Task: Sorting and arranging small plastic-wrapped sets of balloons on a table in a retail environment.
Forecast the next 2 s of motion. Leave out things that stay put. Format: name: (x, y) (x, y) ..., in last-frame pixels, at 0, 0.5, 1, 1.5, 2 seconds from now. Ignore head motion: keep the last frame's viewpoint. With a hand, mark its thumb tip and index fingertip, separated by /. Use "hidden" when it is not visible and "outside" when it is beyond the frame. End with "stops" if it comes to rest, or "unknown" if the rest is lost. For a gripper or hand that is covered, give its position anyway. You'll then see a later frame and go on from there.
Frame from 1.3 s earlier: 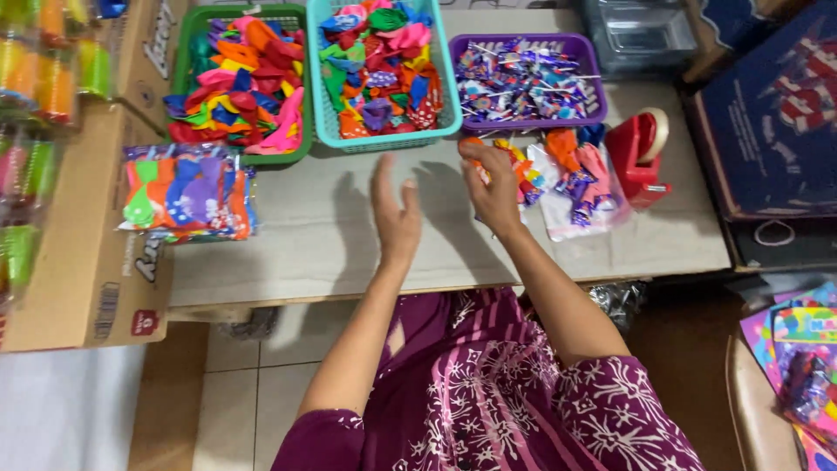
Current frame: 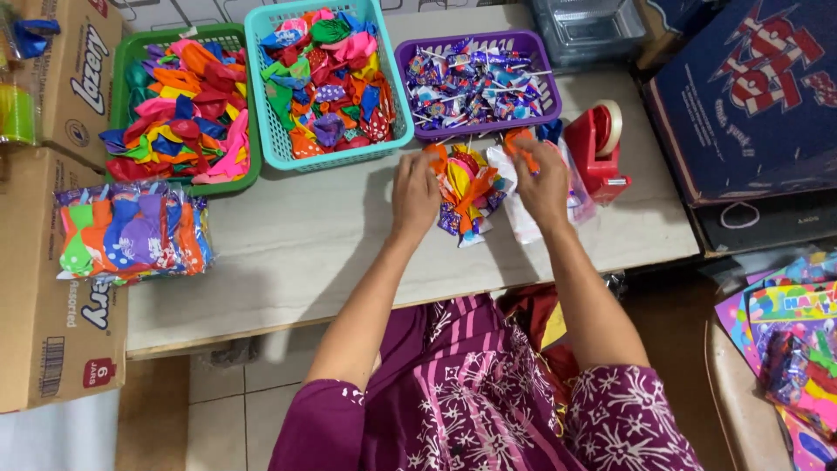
left hand: (430, 173)/(438, 160) (381, 133)/(389, 121) (421, 120)/(433, 110) (426, 122)/(437, 112) (417, 119)/(430, 106)
right hand: (515, 156)/(514, 146) (465, 99)/(451, 94) (476, 125)/(464, 122) (477, 90)/(481, 92) (485, 90)/(479, 93)

